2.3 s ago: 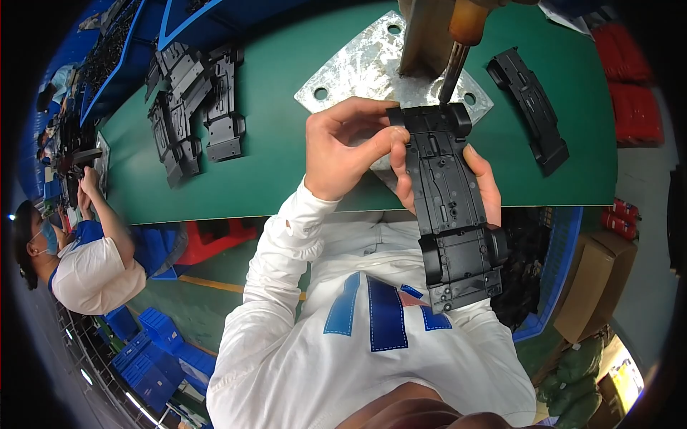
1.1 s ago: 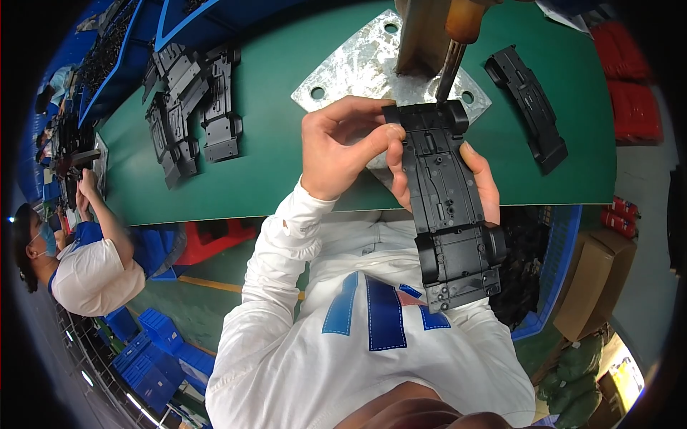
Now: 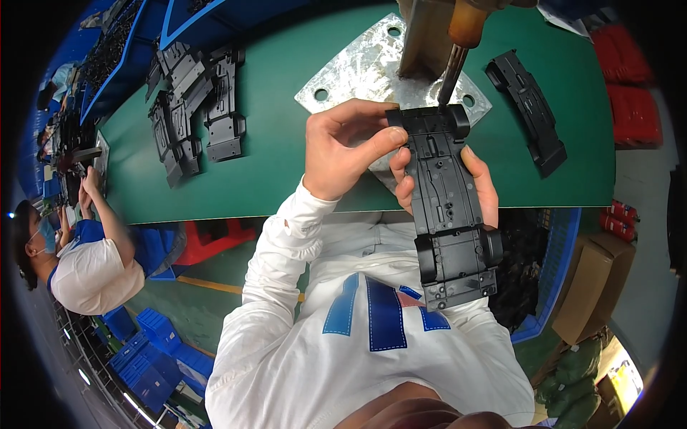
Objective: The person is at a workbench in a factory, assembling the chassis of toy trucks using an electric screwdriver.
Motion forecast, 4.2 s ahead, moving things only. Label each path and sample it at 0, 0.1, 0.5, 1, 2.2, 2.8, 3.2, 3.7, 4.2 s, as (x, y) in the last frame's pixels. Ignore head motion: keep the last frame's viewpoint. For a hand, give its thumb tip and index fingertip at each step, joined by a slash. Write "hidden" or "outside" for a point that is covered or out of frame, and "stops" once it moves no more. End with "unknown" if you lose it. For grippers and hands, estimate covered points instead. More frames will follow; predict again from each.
black plastic toy truck chassis: (443, 198) (444, 198) (443, 199) (446, 196) (469, 194) stops
left hand: (394, 130)/(394, 110) (393, 129)/(393, 110) (390, 130)/(391, 109) (391, 130)/(391, 108) (429, 138)/(421, 113) (424, 130)/(419, 108) (429, 137)/(418, 108) stops
right hand: (468, 144)/(407, 130) (468, 144)/(408, 130) (462, 144)/(409, 130) (465, 145)/(410, 129) (489, 148)/(449, 131) stops

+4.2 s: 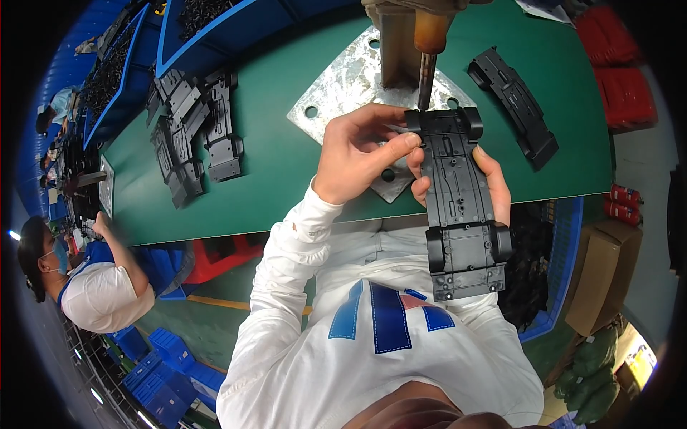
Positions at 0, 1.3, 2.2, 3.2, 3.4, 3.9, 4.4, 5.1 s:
black plastic toy truck chassis: (457, 198) (458, 199) (459, 198) (435, 192) (427, 190) (429, 181) (429, 180) (419, 175)
left hand: (414, 143)/(405, 116) (414, 142)/(404, 116) (414, 144)/(406, 119) (394, 146)/(383, 121) (384, 141)/(373, 116) (385, 133)/(374, 112) (385, 135)/(376, 114) (375, 124)/(370, 106)

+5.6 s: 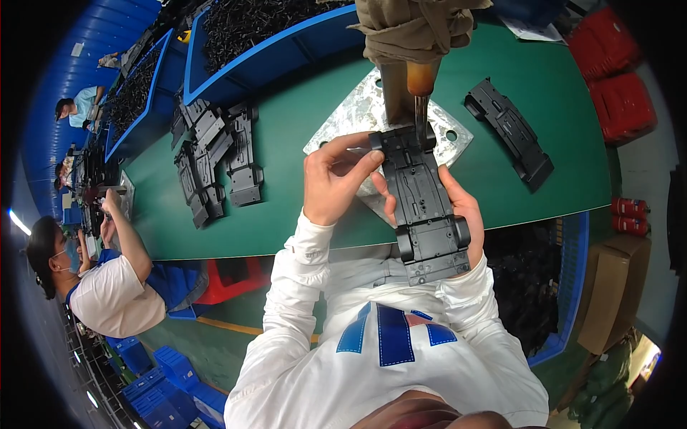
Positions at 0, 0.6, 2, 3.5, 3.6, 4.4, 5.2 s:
black plastic toy truck chassis: (420, 199) (420, 200) (421, 202) (422, 203) (422, 203) (454, 197) (457, 195)
left hand: (377, 157)/(372, 140) (377, 158)/(372, 143) (377, 157)/(373, 140) (377, 158)/(371, 141) (377, 158)/(371, 140) (402, 159)/(394, 136) (406, 155)/(396, 131)
right hand: (441, 166)/(397, 158) (441, 169)/(398, 160) (441, 167)/(398, 161) (442, 165)/(401, 155) (443, 166)/(402, 155) (471, 163)/(424, 156) (475, 158)/(424, 150)

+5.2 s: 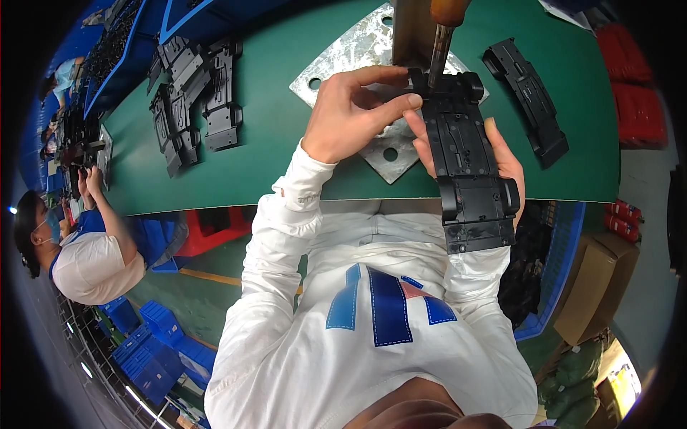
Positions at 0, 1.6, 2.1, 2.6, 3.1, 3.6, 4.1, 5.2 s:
black plastic toy truck chassis: (465, 156) (467, 155) (466, 155) (465, 154) (465, 154) (443, 186) (396, 221) (355, 222)

